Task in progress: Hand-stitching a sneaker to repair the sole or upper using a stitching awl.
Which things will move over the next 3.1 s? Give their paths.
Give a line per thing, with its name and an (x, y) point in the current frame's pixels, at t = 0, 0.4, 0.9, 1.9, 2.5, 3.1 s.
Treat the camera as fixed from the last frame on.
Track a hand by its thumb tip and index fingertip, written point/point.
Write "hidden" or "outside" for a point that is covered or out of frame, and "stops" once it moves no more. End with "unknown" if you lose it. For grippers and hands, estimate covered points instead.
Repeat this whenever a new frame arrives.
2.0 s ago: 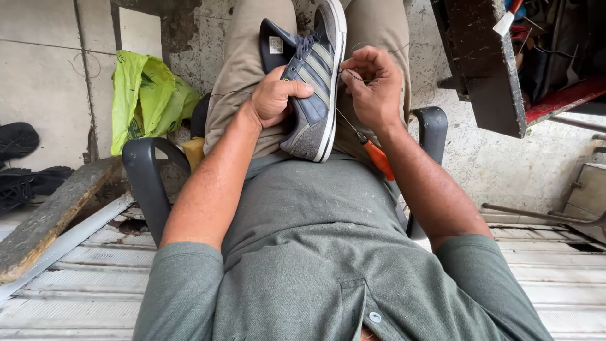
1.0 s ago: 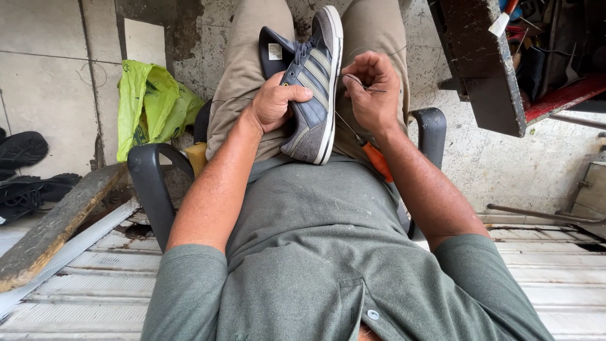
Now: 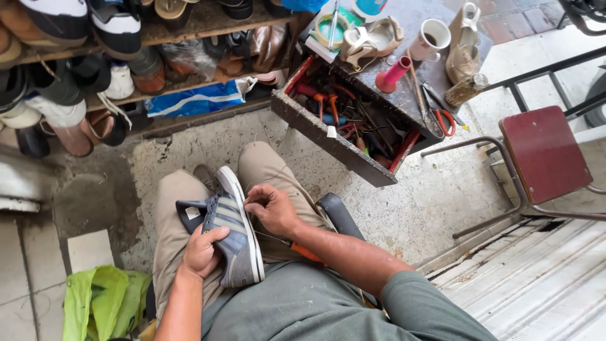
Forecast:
thin dark stitching thread: hidden hidden hidden (251, 211) (287, 220) hidden
left hand: (229, 230)/(229, 223) (228, 228)/(235, 219) (228, 230)/(230, 218) (232, 231)/(234, 226) (242, 228)/(241, 223) (234, 227)/(234, 222)
right hand: (242, 207)/(247, 195) (251, 202)/(254, 194) (258, 202)/(256, 196) (258, 202)/(259, 198) (316, 221)/(318, 212) (291, 254)/(299, 240)

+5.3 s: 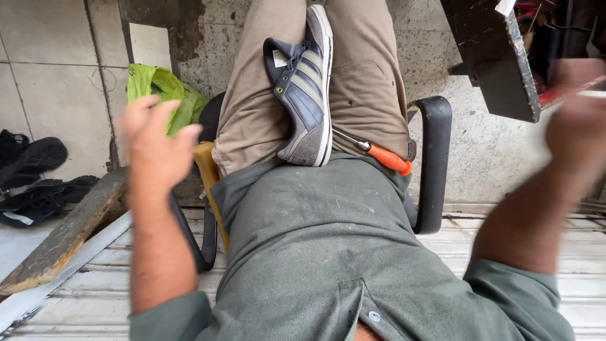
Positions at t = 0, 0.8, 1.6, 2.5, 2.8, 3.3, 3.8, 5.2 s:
gray-blue striped sneaker: (307, 88) (304, 93) (305, 94) (305, 90) (307, 91) (308, 95) (307, 98) (308, 102)
left hand: (201, 132)/(182, 107) (248, 146)/(248, 168) (243, 182)/(240, 201) (328, 142)/(296, 101) (325, 146)/(277, 91) (324, 146)/(272, 91) (256, 131)/(258, 154) (259, 185)/(259, 207)
right hand: (504, 69)/(527, 39) (307, 112)/(343, 86) (325, 105)/(334, 100) (329, 103)/(351, 89) (316, 104)/(345, 92) (313, 121)/(327, 107) (317, 121)/(328, 109) (320, 124)/(324, 101)

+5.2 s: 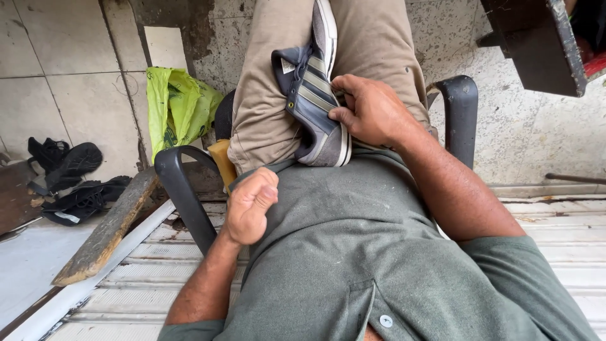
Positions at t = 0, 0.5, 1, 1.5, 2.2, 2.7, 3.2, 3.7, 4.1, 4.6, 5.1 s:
gray-blue striped sneaker: (316, 92) (316, 83) (301, 64) (317, 85) (310, 89) (310, 90) (310, 91) (309, 90) (310, 89) (308, 89) (313, 83)
orange-handled stitching awl: (389, 144) (389, 144) (396, 144) (408, 151) (385, 126) (384, 126) (382, 121) (381, 120) (381, 121) (381, 115) (384, 98)
left hand: (270, 183)/(271, 204) (311, 105)/(314, 102) (299, 92)/(293, 63) (315, 102)/(311, 78) (311, 108)/(308, 83) (310, 107)/(308, 81) (310, 107)/(307, 84) (310, 108)/(307, 85) (310, 107)/(308, 84) (306, 107)/(310, 87) (311, 102)/(316, 89)
right hand: (330, 114)/(333, 89) (416, 142)/(428, 114) (386, 152)/(400, 134) (412, 174)/(405, 129) (389, 145)/(382, 117) (390, 142)/(382, 116) (393, 139)/(379, 117) (395, 138)/(378, 122) (395, 138)/(378, 124) (398, 128)/(378, 117) (396, 113)/(384, 95)

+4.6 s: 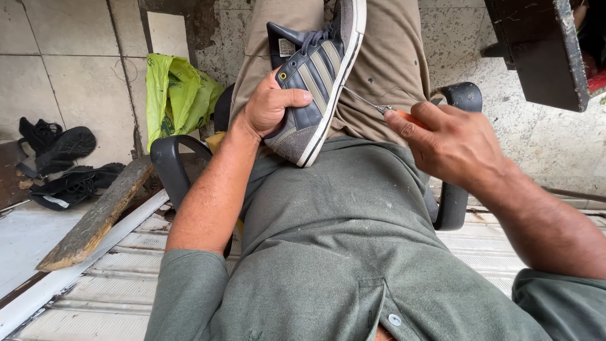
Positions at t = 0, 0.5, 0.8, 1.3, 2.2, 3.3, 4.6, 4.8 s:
gray-blue striped sneaker: (316, 81) (321, 74) (332, 55) (334, 62) (334, 48) (333, 48) (323, 70) (330, 65)
orange-handled stitching awl: (390, 112) (394, 94) (403, 84) (403, 78) (402, 66) (400, 69) (424, 69) (429, 65)
left hand: (313, 99)/(319, 78) (318, 94)/(324, 81) (332, 80)/(336, 63) (325, 72)/(334, 53) (325, 65)/(337, 46) (324, 68)/(335, 49) (318, 58)/(323, 46) (328, 53)/(335, 36)
right hand: (405, 127)/(386, 114) (405, 111)/(394, 92) (412, 97)/(402, 76) (415, 88)/(400, 68) (416, 84)/(384, 63) (407, 94)/(376, 66) (385, 67)/(378, 57) (391, 61)/(383, 59)

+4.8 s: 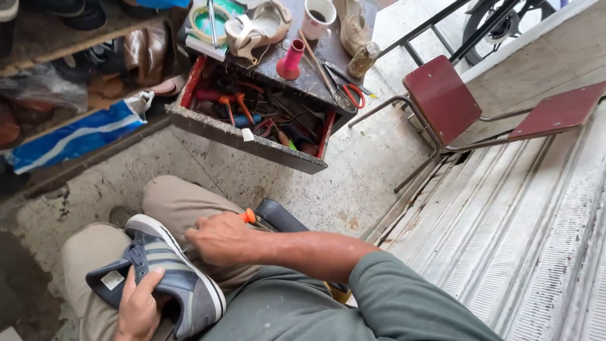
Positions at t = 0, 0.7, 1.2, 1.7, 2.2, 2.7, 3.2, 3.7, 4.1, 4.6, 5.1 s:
gray-blue striped sneaker: (169, 273) (173, 272) (181, 266) (179, 267) (178, 268) (178, 265) (176, 270) (174, 272) (160, 279) stops
orange-handled stitching awl: (231, 222) (230, 222) (244, 219) (244, 219) (241, 220) (240, 219) (234, 221) (281, 179) (239, 269) (241, 279) (223, 271)
left hand: (158, 269)/(157, 254) (167, 267)/(164, 254) (178, 282)/(169, 289) outside (180, 263)/(181, 255) (188, 264)/(188, 254) (194, 265)/(172, 270) (194, 265)/(182, 262) (178, 283)/(167, 286) (181, 281)/(175, 281) (180, 281)/(175, 278)
right hand: (204, 240)/(200, 241) (184, 253)/(196, 246) (195, 248)/(212, 235) (191, 248)/(211, 237) (192, 247)/(211, 236) (190, 247)/(205, 236) (190, 250)/(197, 245) (224, 233)/(248, 211) (237, 284)/(223, 263) (232, 290)/(236, 287) (216, 283)/(219, 277)

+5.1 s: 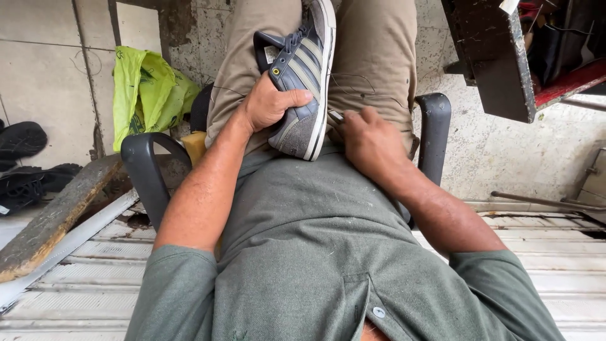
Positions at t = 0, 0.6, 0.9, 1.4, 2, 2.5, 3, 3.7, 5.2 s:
gray-blue striped sneaker: (305, 78) (308, 81) (313, 79) (311, 77) (309, 79) (306, 81) (308, 79) (308, 81) (326, 56)
orange-handled stitching awl: (343, 120) (376, 144) (376, 144) (376, 144) (376, 144) (376, 144) (376, 144) hidden (386, 126)
thin dark stitching thread: (360, 81) (346, 84) (369, 90) hidden hidden hidden hidden hidden hidden
left hand: (318, 97)/(314, 90) (316, 97)/(311, 97) (316, 97)/(314, 95) (316, 97)/(318, 95) (318, 103)/(315, 96) (242, 127)/(234, 121) (273, 102)/(267, 76) (254, 137)/(251, 162) (327, 82)/(323, 65)
right hand: (341, 127)/(347, 124) (362, 90)/(372, 85) (373, 119)/(399, 109) (394, 44)/(407, 20) (350, 102)/(355, 55) (581, 79)/(591, 69) (369, 98)/(379, 57) (311, 106)/(348, 83) (390, 141)/(393, 118)

